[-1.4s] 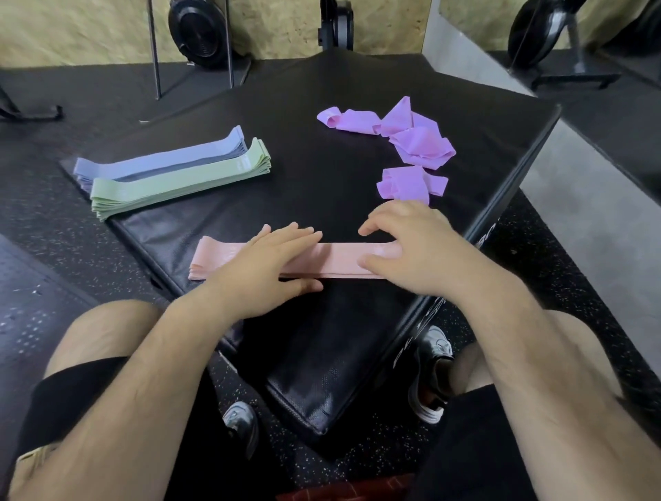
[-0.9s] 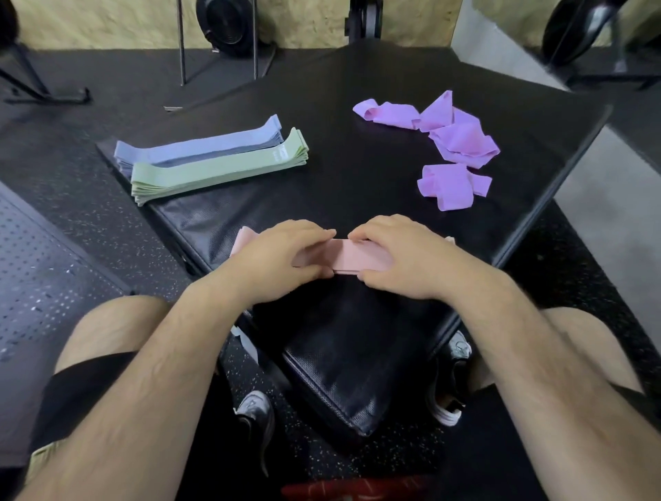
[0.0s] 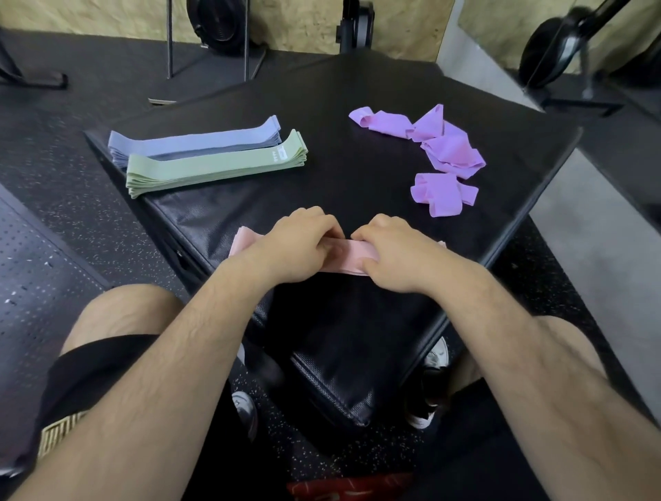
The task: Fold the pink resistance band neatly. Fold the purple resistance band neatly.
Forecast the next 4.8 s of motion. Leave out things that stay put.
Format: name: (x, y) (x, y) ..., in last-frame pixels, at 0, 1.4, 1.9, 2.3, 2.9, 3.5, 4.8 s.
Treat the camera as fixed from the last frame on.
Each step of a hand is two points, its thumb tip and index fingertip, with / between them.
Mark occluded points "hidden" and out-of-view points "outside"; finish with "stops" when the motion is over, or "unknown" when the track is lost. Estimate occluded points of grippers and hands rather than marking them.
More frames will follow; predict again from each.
stack of pink resistance bands: (343, 256) (352, 270) (344, 267) (286, 211) (247, 185) stops
left hand: (334, 240)/(342, 240) (267, 263)/(258, 252) (252, 268)/(247, 261) (201, 222)/(187, 217) (176, 201)/(167, 198) (165, 194)/(169, 209) (386, 214)/(392, 198)
right hand: (363, 258)/(354, 240) (435, 284)/(427, 268) (437, 280)/(438, 266) (380, 195)/(395, 170) (324, 171)/(326, 151) (323, 170)/(324, 171) (428, 218)/(425, 208)

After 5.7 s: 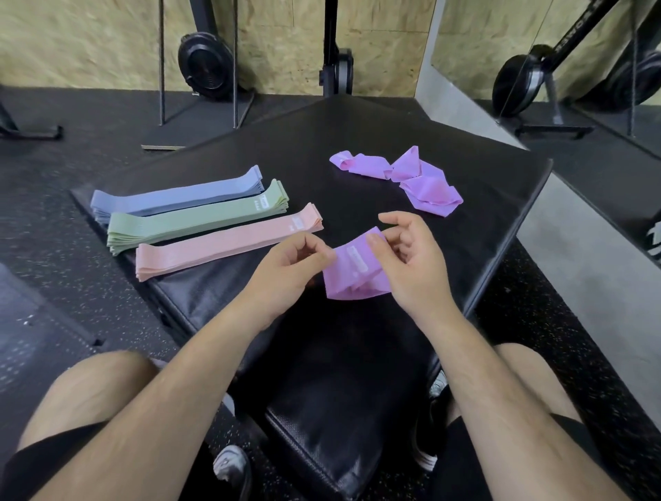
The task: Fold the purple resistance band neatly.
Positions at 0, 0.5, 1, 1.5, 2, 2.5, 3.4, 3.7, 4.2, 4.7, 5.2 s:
purple resistance band: (357, 269) (342, 276) (337, 275) (327, 273) (331, 283) (338, 291) (345, 278) (344, 278) (347, 283) (349, 284) (336, 286)
left hand: (334, 255)/(331, 260) (334, 250)/(336, 249) (340, 247)/(334, 245) (283, 239)/(279, 249) (248, 261)/(242, 271) (280, 282)/(275, 252) (283, 280)/(271, 248) (285, 281)/(272, 248) (339, 280)/(332, 246) (353, 282)/(344, 249) (415, 286)/(408, 255)
right hand: (373, 238)/(379, 220) (345, 251)/(355, 227) (342, 253)/(329, 256) (309, 255)/(320, 264) (294, 271)/(316, 279) (289, 280)/(314, 281) (349, 280)/(379, 281) (362, 276)/(388, 278) (362, 285)/(393, 284) (410, 286)/(419, 283) (439, 287)/(437, 270)

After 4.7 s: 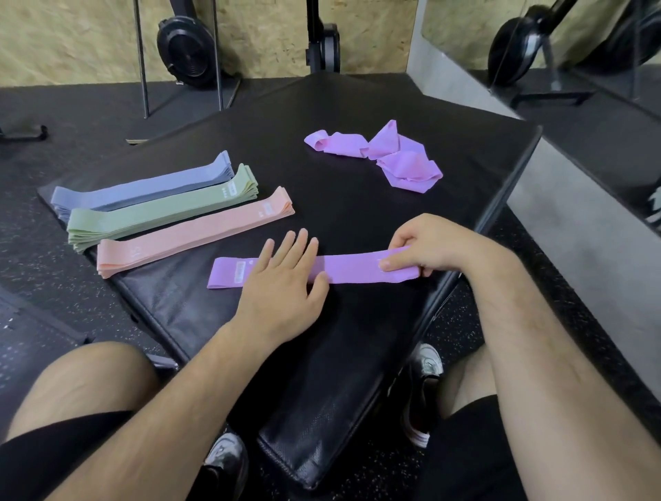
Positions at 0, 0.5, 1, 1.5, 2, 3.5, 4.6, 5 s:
purple resistance band: (322, 269) (307, 271) (307, 272) (320, 272) stops
purple resistance band: (410, 170) (410, 170) (410, 170) (410, 170) (415, 165) (395, 120) (341, 198) (345, 232)
left hand: (320, 266)/(313, 232) (386, 267)/(381, 234) (396, 248)/(398, 223) (399, 188)/(415, 180) (399, 184)/(415, 187) outside outside (313, 75)/(308, 110)
right hand: (382, 266)/(392, 263) (412, 267)/(410, 249) (412, 252)/(407, 246) (412, 201)/(401, 193) (413, 197)/(402, 182) outside outside (325, 95)/(312, 125)

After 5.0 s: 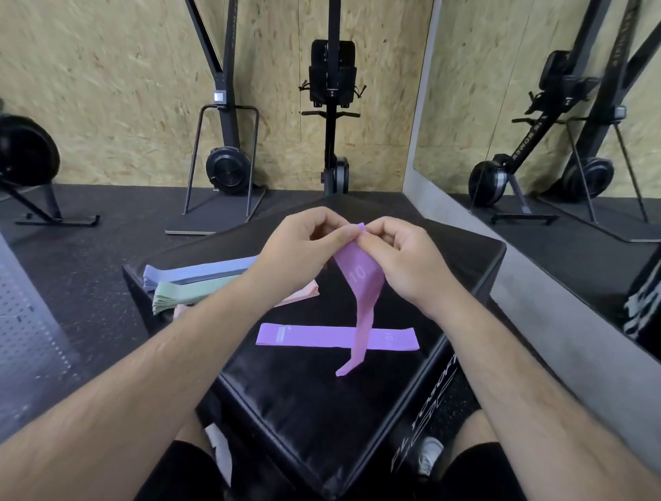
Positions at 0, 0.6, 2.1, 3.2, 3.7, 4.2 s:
purple resistance band: (365, 300) (348, 343) (334, 343) (334, 340) (339, 332) (339, 338)
left hand: (357, 226)/(352, 238) (286, 302)/(282, 312) (264, 322)/(265, 321) (268, 327)/(264, 316) (300, 332)/(289, 306) (327, 328)/(319, 306)
right hand: (360, 232)/(353, 244) (306, 317)/(316, 325) (311, 327)/(326, 332) (319, 328)/(338, 332) (337, 321)/(357, 327) (345, 329)/(366, 335)

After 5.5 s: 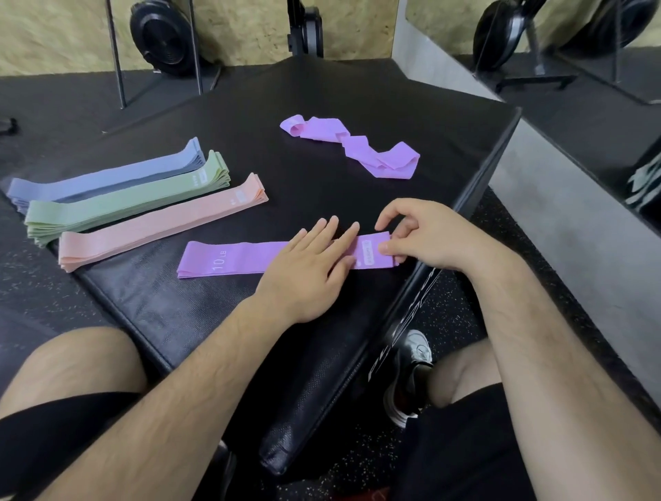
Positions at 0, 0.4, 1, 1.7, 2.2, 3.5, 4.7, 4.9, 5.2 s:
purple resistance band: (381, 159) (381, 159) (381, 159) (383, 152) (357, 119) (249, 207) (294, 218) (289, 221) (285, 226)
left hand: (347, 253)/(353, 220) (347, 255)/(358, 227) (369, 208)/(373, 187) (366, 181)/(385, 164) (343, 46)/outside outside (237, 25)/(233, 25) (235, 23)/(229, 26) (202, 24)/(189, 18)
right hand: (382, 249)/(378, 232) (387, 248)/(377, 249) (388, 207)/(379, 204) (397, 176)/(381, 166) (382, 10)/(346, 2) (272, 19)/outside outside/(264, 21) (259, 53)/(256, 35) (228, 37)/(213, 33)

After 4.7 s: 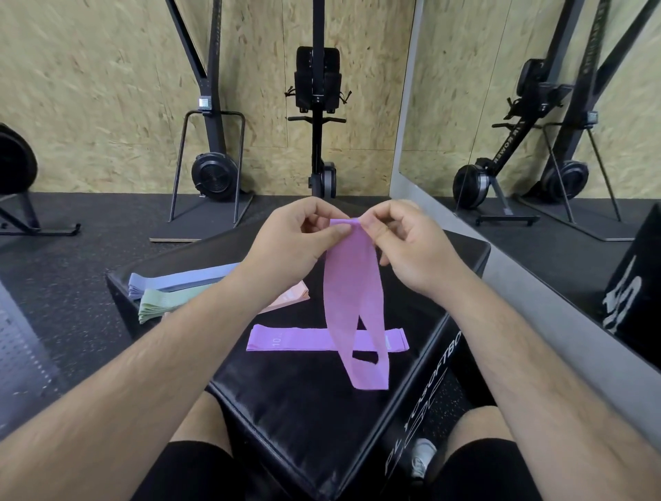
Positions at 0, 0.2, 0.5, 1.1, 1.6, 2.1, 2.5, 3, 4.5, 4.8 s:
purple resistance band: (353, 303) (350, 304) (345, 306) (304, 308) (320, 328) (327, 329) (325, 335) (328, 337) (338, 334) (338, 334)
left hand: (349, 225)/(348, 225) (349, 225)/(348, 227) (333, 222)/(325, 218) (300, 244)/(303, 231) (271, 301)/(271, 300) (262, 317)/(261, 313) (260, 326)/(259, 320) (260, 333)/(265, 314) (342, 336)/(334, 312) (341, 335)/(334, 309)
right hand: (364, 218)/(359, 225) (355, 234)/(355, 228) (345, 229)/(340, 227) (306, 263)/(299, 265) (297, 309)/(305, 317) (308, 320)/(324, 329) (306, 328)/(324, 333) (305, 331)/(324, 332) (340, 330)/(357, 333) (359, 329)/(371, 330)

